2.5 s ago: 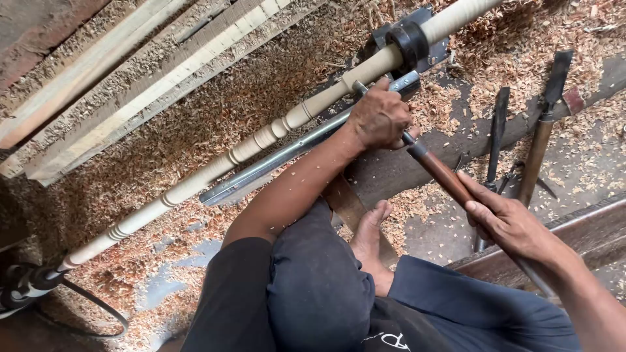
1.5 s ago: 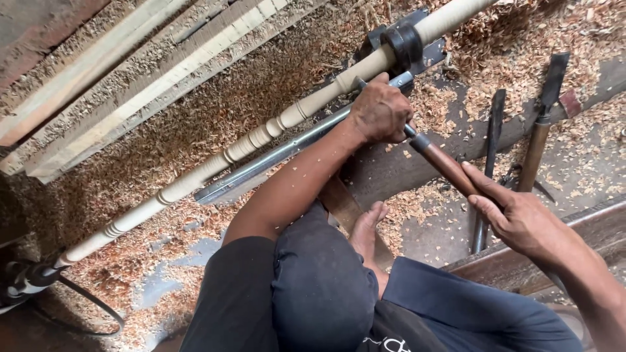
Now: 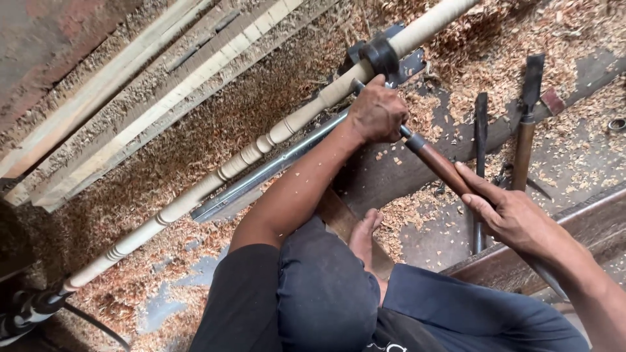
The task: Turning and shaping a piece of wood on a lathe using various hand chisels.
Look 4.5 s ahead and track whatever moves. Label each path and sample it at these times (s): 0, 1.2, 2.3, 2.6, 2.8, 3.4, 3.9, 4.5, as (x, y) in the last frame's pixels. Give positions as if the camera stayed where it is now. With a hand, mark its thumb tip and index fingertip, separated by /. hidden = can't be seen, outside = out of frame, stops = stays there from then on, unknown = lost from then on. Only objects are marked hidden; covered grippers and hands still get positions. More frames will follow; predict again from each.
long wooden-handled turning chisel: (448, 173) (441, 190) (444, 192) (454, 189) (454, 189) (438, 197) (397, 220) (388, 220)
left hand: (393, 113)/(387, 123) (419, 117)/(403, 127) (424, 128)/(405, 134) (414, 117)/(405, 127) (413, 117)/(404, 127) (399, 128)/(391, 139) (387, 161)/(369, 163) (366, 169)/(365, 167)
right hand: (462, 199)/(461, 164) (448, 239)/(454, 183) (452, 227)/(458, 188) (465, 207)/(459, 178) (464, 205)/(460, 176) (439, 229)/(449, 191) (412, 255)/(412, 217) (399, 254)/(400, 217)

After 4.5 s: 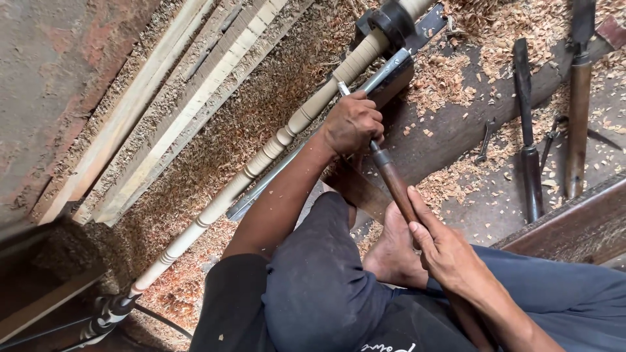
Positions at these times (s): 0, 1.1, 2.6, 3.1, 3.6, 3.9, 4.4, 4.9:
long wooden-handled turning chisel: (400, 194) (445, 159) (403, 194) (407, 192) (435, 184) (440, 182) (449, 172) (443, 165)
left hand: (375, 141)/(373, 139) (379, 112)/(375, 124) (384, 137)/(373, 139) (376, 141)/(370, 142) (381, 126)/(370, 131) (397, 127)/(383, 132) (397, 105)/(382, 125) (400, 106)/(382, 120)
right hand: (412, 227)/(412, 189) (464, 189)/(459, 151) (415, 225)/(417, 187) (425, 222)/(417, 186) (462, 203)/(438, 194) (450, 221)/(448, 176) (459, 211)/(457, 162) (462, 213)/(450, 157)

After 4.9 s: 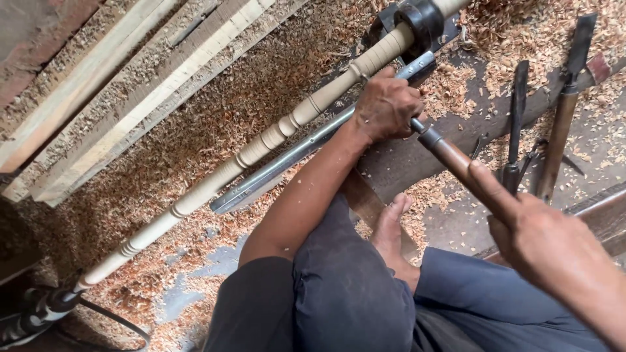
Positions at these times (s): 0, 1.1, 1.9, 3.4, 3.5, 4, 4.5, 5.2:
long wooden-handled turning chisel: (467, 170) (474, 157) (417, 196) (477, 161) (478, 161) (451, 184) (420, 187) (425, 187)
left hand: (423, 106)/(403, 118) (405, 97)/(396, 109) (389, 139)/(391, 138) (410, 95)/(400, 111) (411, 97)/(402, 112) (421, 119)/(406, 123) (398, 131)/(392, 130) (395, 131)/(393, 132)
right hand: (486, 220)/(479, 163) (507, 171)/(479, 148) (423, 237)/(436, 189) (501, 203)/(491, 155) (505, 204)/(495, 155) (463, 220)/(466, 179) (439, 227)/(442, 185) (446, 218)/(441, 179)

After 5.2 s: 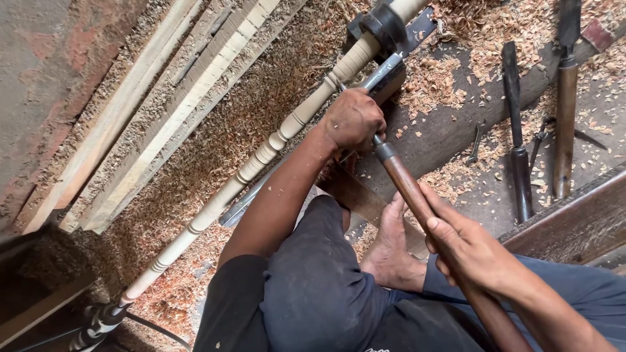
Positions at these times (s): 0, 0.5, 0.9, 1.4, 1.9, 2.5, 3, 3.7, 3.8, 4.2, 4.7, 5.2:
long wooden-handled turning chisel: (409, 189) (430, 178) (434, 185) (432, 183) (413, 188) (406, 190) (413, 190) (455, 158) (458, 156) (462, 146) (439, 171) (409, 186)
left hand: (376, 137)/(374, 138) (372, 122)/(367, 125) (393, 117)/(380, 130) (398, 117)/(384, 123) (388, 133)/(376, 133) (383, 134)/(376, 136) (372, 134)/(379, 136) (390, 109)/(381, 119) (393, 107)/(381, 117) (391, 99)/(382, 114) (399, 113)/(385, 122) (394, 130)/(375, 134)
right hand: (425, 219)/(422, 180) (469, 199)/(441, 197) (447, 235)/(444, 180) (446, 230)/(446, 178) (434, 218)/(427, 180) (419, 226)/(422, 185) (432, 220)/(429, 186) (468, 194)/(466, 149) (469, 194)/(467, 145) (495, 185)/(471, 134) (464, 216)/(457, 166) (425, 224)/(424, 184)

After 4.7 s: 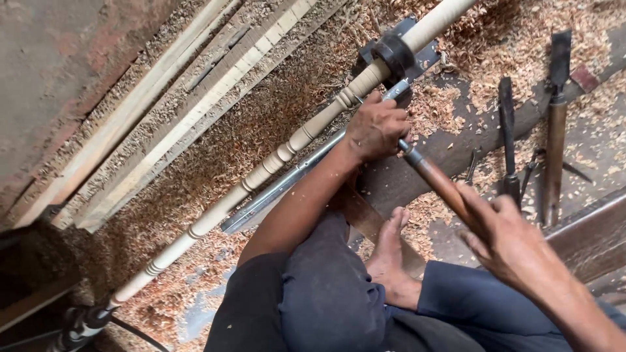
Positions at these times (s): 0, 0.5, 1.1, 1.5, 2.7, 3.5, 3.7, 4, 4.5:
long wooden-handled turning chisel: (443, 187) (414, 199) (416, 199) (430, 195) (465, 176) (433, 183) (432, 188) (446, 187) (425, 193)
left hand: (407, 130)/(393, 137) (401, 146)/(383, 148) (393, 150)/(383, 148) (378, 143)/(378, 145) (403, 120)/(397, 132) (408, 127)/(390, 132) (410, 125)/(393, 133) (401, 132)/(392, 136) (400, 135)/(390, 139)
right hand: (466, 231)/(461, 183) (430, 236)/(430, 197) (433, 232)/(430, 193) (469, 223)/(454, 200) (482, 214)/(479, 167) (456, 229)/(450, 178) (453, 222)/(453, 184) (472, 206)/(457, 179) (444, 226)/(443, 190)

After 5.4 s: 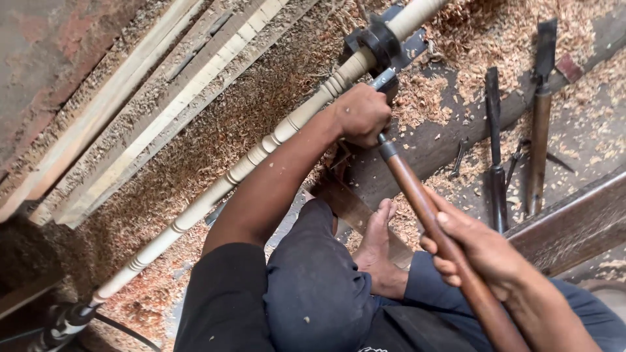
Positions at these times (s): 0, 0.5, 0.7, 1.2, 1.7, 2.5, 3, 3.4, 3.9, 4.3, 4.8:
long wooden-handled turning chisel: (414, 191) (442, 171) (450, 165) (454, 151) (420, 187) (400, 188) (404, 190) (431, 184) (435, 192) (447, 178) (451, 169)
left hand: (366, 127)/(363, 131) (391, 117)/(380, 127) (382, 112)/(376, 123) (397, 102)/(382, 117) (398, 123)/(384, 128) (382, 135)/(369, 137) (375, 142)/(367, 141) (373, 123)/(368, 125) (397, 133)/(388, 138) (394, 118)/(384, 127) (393, 110)/(385, 123)
right hand: (442, 215)/(425, 189) (458, 205)/(453, 168) (470, 192)/(460, 152) (478, 191)/(465, 148) (434, 223)/(438, 182) (418, 223)/(419, 185) (423, 219)/(417, 185) (464, 200)/(440, 181) (445, 240)/(445, 195) (461, 219)/(459, 170) (475, 219)/(469, 163)

